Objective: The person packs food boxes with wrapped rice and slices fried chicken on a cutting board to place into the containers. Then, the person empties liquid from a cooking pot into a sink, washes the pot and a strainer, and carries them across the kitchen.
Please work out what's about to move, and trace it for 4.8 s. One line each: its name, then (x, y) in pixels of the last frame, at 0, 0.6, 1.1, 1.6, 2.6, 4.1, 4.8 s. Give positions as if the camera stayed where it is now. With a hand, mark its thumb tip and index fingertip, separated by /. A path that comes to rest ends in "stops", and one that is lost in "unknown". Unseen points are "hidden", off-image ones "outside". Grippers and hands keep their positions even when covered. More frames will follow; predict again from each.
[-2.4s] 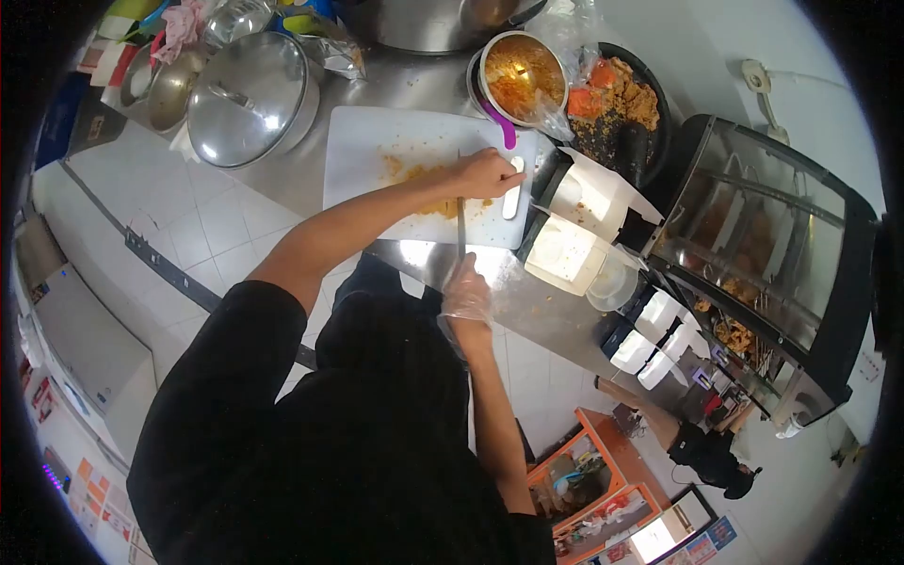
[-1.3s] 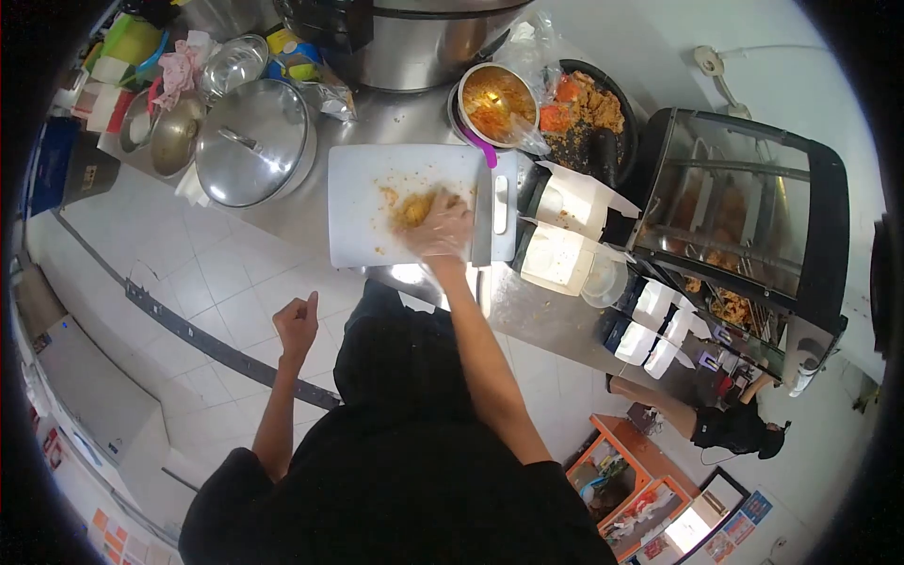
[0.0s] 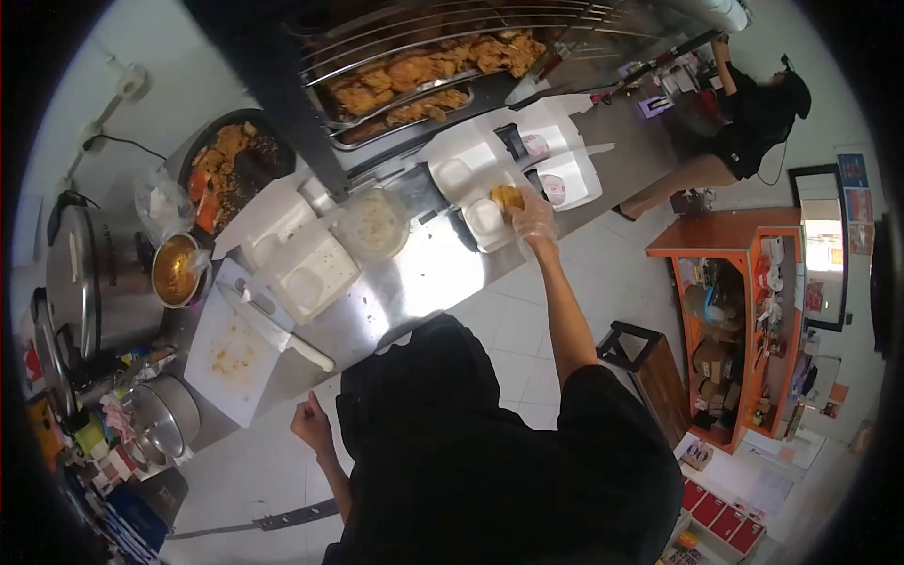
white-handled kitchen knife: (277, 336) (277, 336) (277, 336) (277, 336) (277, 336) (273, 324) (265, 369)
fried chicken fillet: hidden hidden hidden hidden (486, 64) (224, 366) (224, 366)
left hand: (310, 390)/(315, 405) (330, 386)/(334, 400) (329, 409)/(333, 422) (354, 429)/(359, 439) (334, 407)/(339, 419) (225, 388)/(217, 384) (207, 323)/(212, 330)
right hand: (515, 203)/(518, 191) (531, 181)/(531, 170) outside outside (519, 74)/(491, 53) (277, 353)/(271, 322) (265, 389)/(267, 380)

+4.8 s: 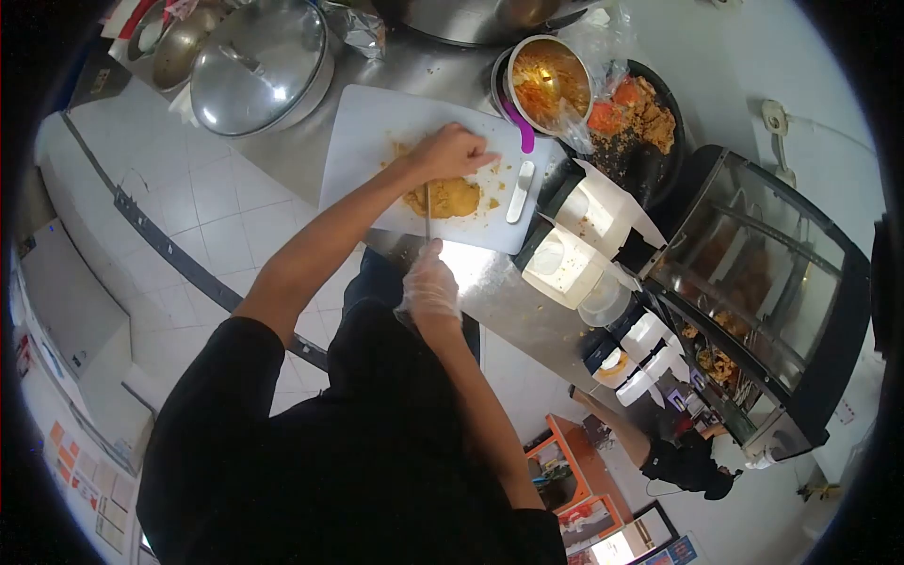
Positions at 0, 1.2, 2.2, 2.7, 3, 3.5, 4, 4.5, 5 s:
white-handled kitchen knife: (428, 223) (451, 225) (478, 224) (509, 200) (500, 229) stops
fried chicken fillet: (444, 198) (444, 198) (444, 198) (444, 198) (435, 177) (410, 166) (454, 207) (657, 339) (641, 336)
left hand: (493, 149)/(475, 150) (516, 167)/(494, 171) (538, 173)/(520, 180) (331, 243)/(316, 266) (303, 259)/(292, 285) (326, 265)/(314, 287) (371, 281)/(352, 301) (496, 348)/(479, 356) (505, 365)/(491, 371)
right hand: (426, 255)/(434, 247) (446, 244)/(454, 249) (474, 245)/(486, 241) (486, 212)/(511, 208) (406, 180)/(470, 165) (415, 172)/(434, 158) (464, 216)/(462, 198) (658, 359)/(662, 351) (731, 410)/(743, 407)

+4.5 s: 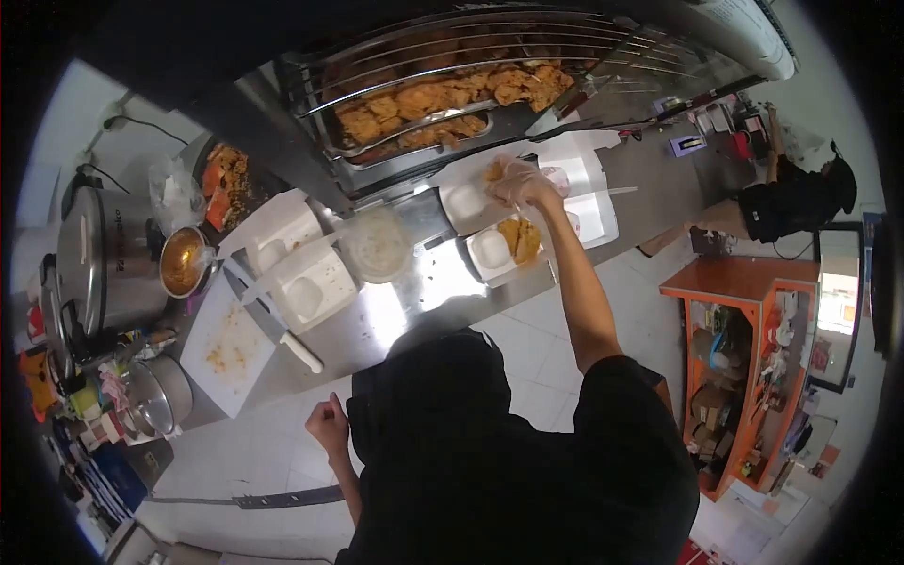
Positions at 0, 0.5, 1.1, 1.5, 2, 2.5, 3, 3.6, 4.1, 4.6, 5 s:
white-handled kitchen knife: (274, 328) (274, 328) (274, 328) (274, 328) (274, 328) (271, 319) (269, 309) (244, 374) (248, 371) (248, 368) (248, 362)
fried chicken fillet: hidden hidden hidden hidden (547, 87) (267, 339) (249, 350) stops
left hand: (331, 392)/(334, 407) (349, 395)/(350, 408) (331, 429)/(333, 439) (313, 441)/(316, 452) (305, 410)/(307, 421) (263, 407)/(265, 416) (245, 423)/(245, 428) (195, 349)/(198, 353) (227, 321)/(224, 331) (221, 308)/(225, 322) (224, 301)/(226, 317)
right hand: (502, 189)/(500, 176) (543, 92)/(523, 62) outside outside outside (256, 356)/(261, 323) (271, 351)/(271, 330) (251, 390)/(251, 374) (254, 389)/(252, 374) (254, 389)/(259, 378) (258, 384)/(262, 372)

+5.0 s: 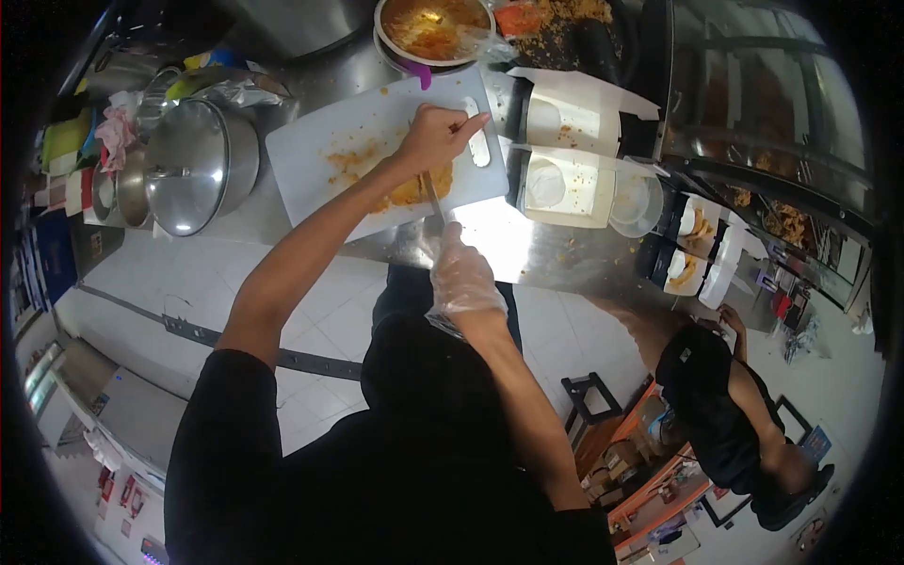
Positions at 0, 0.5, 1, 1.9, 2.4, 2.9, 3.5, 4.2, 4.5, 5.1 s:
white-handled kitchen knife: (435, 206) (456, 211) (467, 203) (489, 208) stops
fried chicken fillet: (417, 186) (417, 186) (417, 186) (391, 173) (401, 170) (693, 260) (730, 255) stops
left hand: (485, 118)/(456, 134) (509, 125)/(481, 138) (482, 120)/(471, 130) (319, 288)/(309, 313) (355, 265)/(343, 291) (441, 274)/(426, 299) (852, 379)/(856, 375) (795, 351)/(803, 343) (615, 341)/(634, 319) (541, 382)/(561, 360)
right hand: (443, 245)/(453, 232) (459, 250)/(468, 236) (465, 229)/(476, 221) (382, 183)/(398, 153) (399, 179)/(403, 157) (713, 275)/(707, 247) (745, 251)/(750, 250) (733, 297)/(736, 286) (825, 282)/(835, 280) (833, 153)/(838, 149)

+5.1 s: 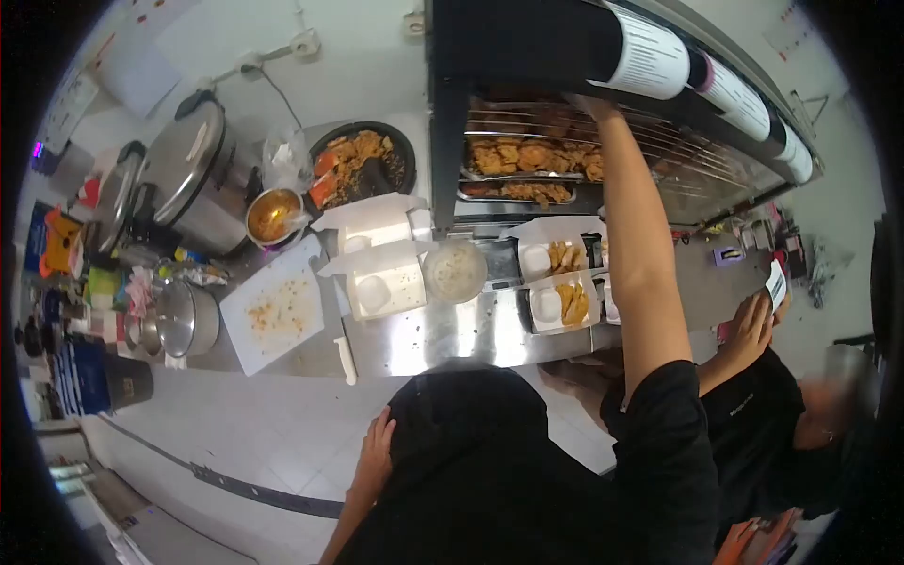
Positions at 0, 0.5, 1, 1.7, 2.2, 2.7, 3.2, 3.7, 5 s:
white-handled kitchen knife: (335, 322) (335, 322) (335, 322) (319, 320) (281, 333) (277, 330) (285, 330) (286, 340) (308, 332)
fried chicken fillet: hidden (603, 136) (336, 345) (289, 316) stops
left hand: (387, 440)/(392, 415) (372, 439)/(380, 416) (365, 471)/(347, 426) (258, 398)/(250, 381) (257, 330)/(241, 316) (239, 320)/(222, 296) (243, 306)/(239, 295) (284, 282)/(283, 284) (314, 263)/(310, 274)
right hand: (568, 60)/(581, 50) (614, 124)/(613, 116) (326, 337)/(326, 328) (313, 336)/(324, 317) (287, 355)/(290, 347) (279, 345)/(285, 340) (285, 353)/(292, 348) (280, 362)/(287, 354) (299, 350)/(309, 345)

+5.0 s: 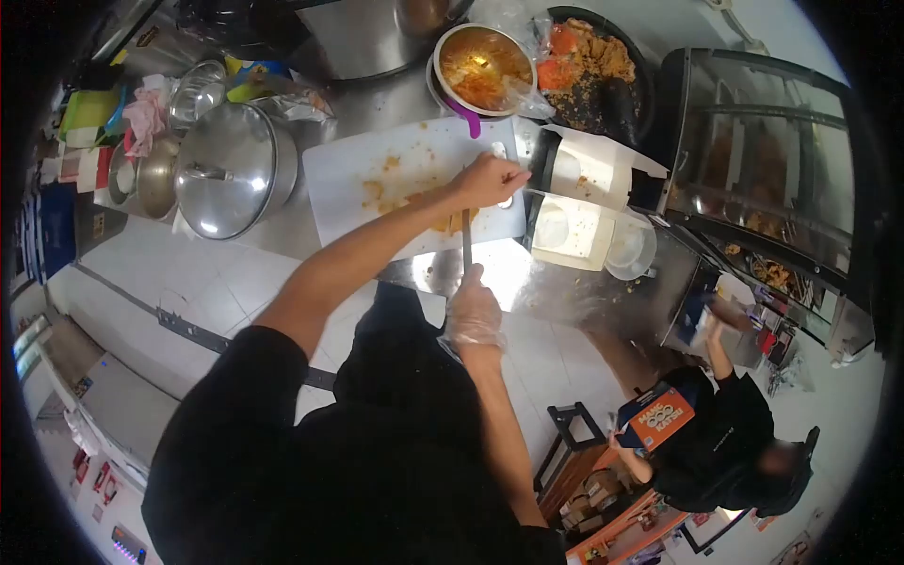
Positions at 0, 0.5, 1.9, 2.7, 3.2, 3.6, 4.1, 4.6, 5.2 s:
white-handled kitchen knife: (468, 247) (494, 213) (494, 231) (494, 231) (494, 231) (494, 231) (494, 231) (494, 231) hidden
fried chicken fillet: (446, 219) (446, 219) (410, 198) (431, 194) (691, 327) stops
left hand: (526, 171)/(506, 176) (395, 233)/(384, 246) (421, 341)/(410, 358) (442, 324)/(430, 338) (552, 326)/(538, 335) (678, 336)/(679, 331) (703, 334)/(704, 331) (700, 306)/(697, 303) (732, 57)/(721, 31)
right hand: (461, 275)/(472, 269) (491, 235)/(501, 240) (421, 219)/(419, 196) (447, 205)/(449, 192) (718, 330)/(714, 328) (717, 335)/(715, 332) (710, 359)/(704, 334) (717, 359)/(710, 341) (732, 357)/(739, 346)

